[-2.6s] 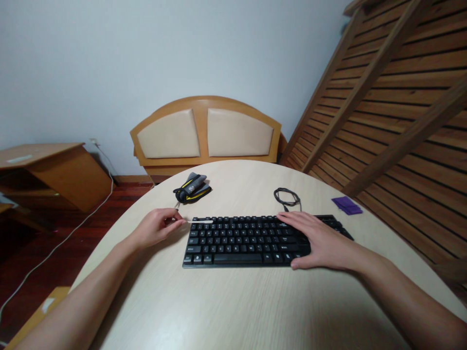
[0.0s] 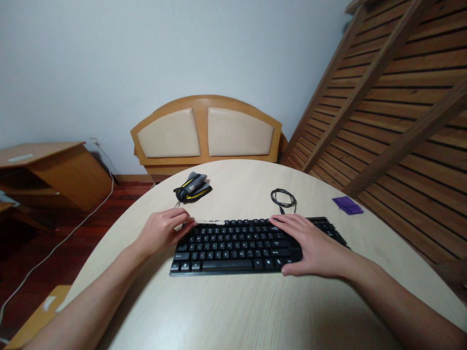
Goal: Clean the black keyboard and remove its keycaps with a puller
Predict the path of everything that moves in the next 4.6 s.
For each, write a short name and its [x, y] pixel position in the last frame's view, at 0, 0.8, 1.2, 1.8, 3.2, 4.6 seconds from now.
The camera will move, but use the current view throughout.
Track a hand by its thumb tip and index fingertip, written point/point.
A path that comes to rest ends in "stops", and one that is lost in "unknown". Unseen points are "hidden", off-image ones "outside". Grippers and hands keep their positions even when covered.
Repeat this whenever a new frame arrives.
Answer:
white cleaning brush: [204, 223] [204, 219] [205, 220] [204, 226] [230, 229] [235, 233]
left hand: [193, 223]/[190, 226] [196, 223]/[192, 227] [197, 222]/[193, 225] [192, 227]/[192, 228] [210, 235]/[221, 230] [222, 246]/[230, 237]

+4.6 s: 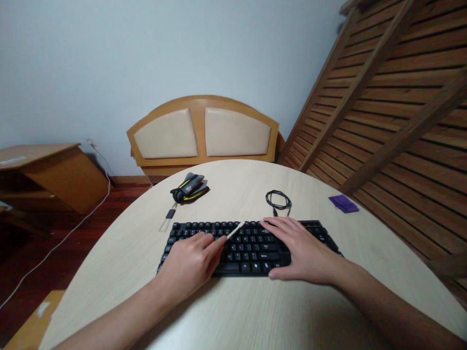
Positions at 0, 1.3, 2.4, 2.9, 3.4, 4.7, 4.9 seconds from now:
white cleaning brush: [231, 234] [224, 233] [227, 226] [257, 235] [267, 222] [280, 227] [283, 226]
left hand: [218, 248]/[226, 239] [206, 242]/[215, 238] [203, 236]/[218, 226] [231, 261]/[246, 246] [241, 284]/[254, 269] [234, 278]/[255, 268] [235, 277]/[254, 268]
right hand: [271, 275]/[260, 223] [270, 275]/[260, 223] [270, 270]/[260, 223] [253, 273]/[244, 233] [276, 228]/[270, 226] [294, 228]/[282, 227] [298, 226]/[288, 227]

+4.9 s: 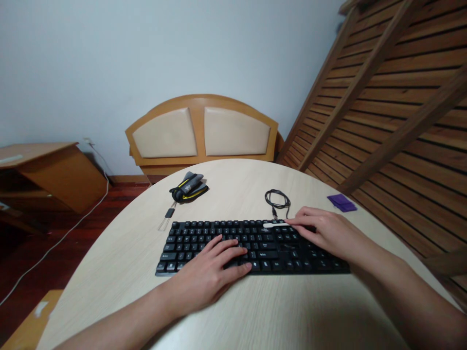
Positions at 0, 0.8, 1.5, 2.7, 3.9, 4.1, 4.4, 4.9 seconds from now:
white cleaning brush: [282, 225] [259, 230] [271, 226] [288, 231] [292, 223] [293, 224] [294, 223] [306, 222]
right hand: [297, 225]/[287, 226] [278, 234]/[261, 229] [291, 226]/[276, 228] [302, 237]/[296, 241] [306, 223]/[306, 231] [304, 224]/[304, 231] [302, 225]/[304, 230] [314, 222]/[317, 227]

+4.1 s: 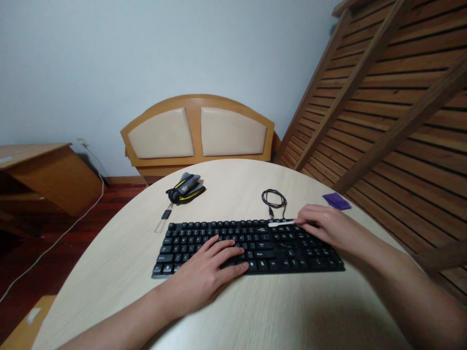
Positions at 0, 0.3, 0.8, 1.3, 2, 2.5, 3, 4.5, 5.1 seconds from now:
white cleaning brush: [289, 223] [290, 223] [301, 221] [301, 219] [293, 224] [297, 224] [297, 225] [301, 229] [301, 228]
right hand: [300, 223]/[300, 230] [298, 224]/[300, 229] [310, 221]/[312, 225] [308, 218]/[311, 223] [302, 228]/[305, 234] [306, 228]/[309, 234] [306, 228]/[310, 233] [308, 231]/[310, 237] [304, 229]/[303, 232]

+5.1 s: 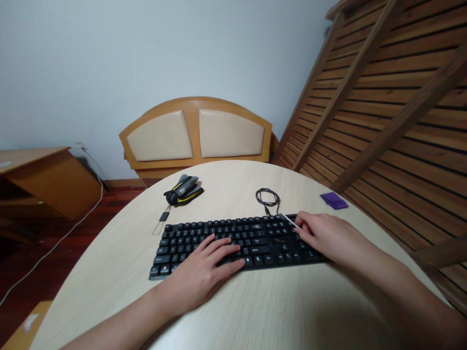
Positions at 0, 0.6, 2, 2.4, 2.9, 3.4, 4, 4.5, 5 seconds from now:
white cleaning brush: [297, 227] [297, 226] [287, 222] [286, 221] [280, 223] [281, 223] [275, 220] [272, 224] [287, 221]
right hand: [300, 228]/[299, 231] [301, 229]/[300, 232] [298, 228]/[289, 228] [297, 227]/[288, 228] [293, 231]/[281, 227] [293, 229]/[283, 229] [287, 228]/[275, 223] [285, 231]/[271, 226] [303, 223]/[292, 227]

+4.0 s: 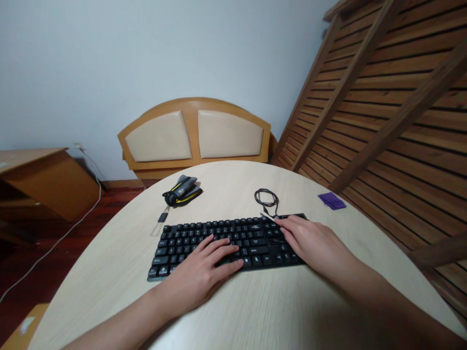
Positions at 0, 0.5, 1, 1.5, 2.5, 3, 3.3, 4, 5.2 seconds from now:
white cleaning brush: [274, 221] [272, 224] [286, 221] [296, 219] [306, 218] [299, 216] [311, 216] [327, 219] [325, 223]
right hand: [286, 228]/[274, 223] [284, 231]/[271, 226] [302, 223]/[291, 227] [308, 219]/[300, 224] [324, 222]/[314, 225] [314, 218]/[299, 220] [324, 215]/[316, 219] [333, 217]/[328, 222] [337, 224]/[326, 227]

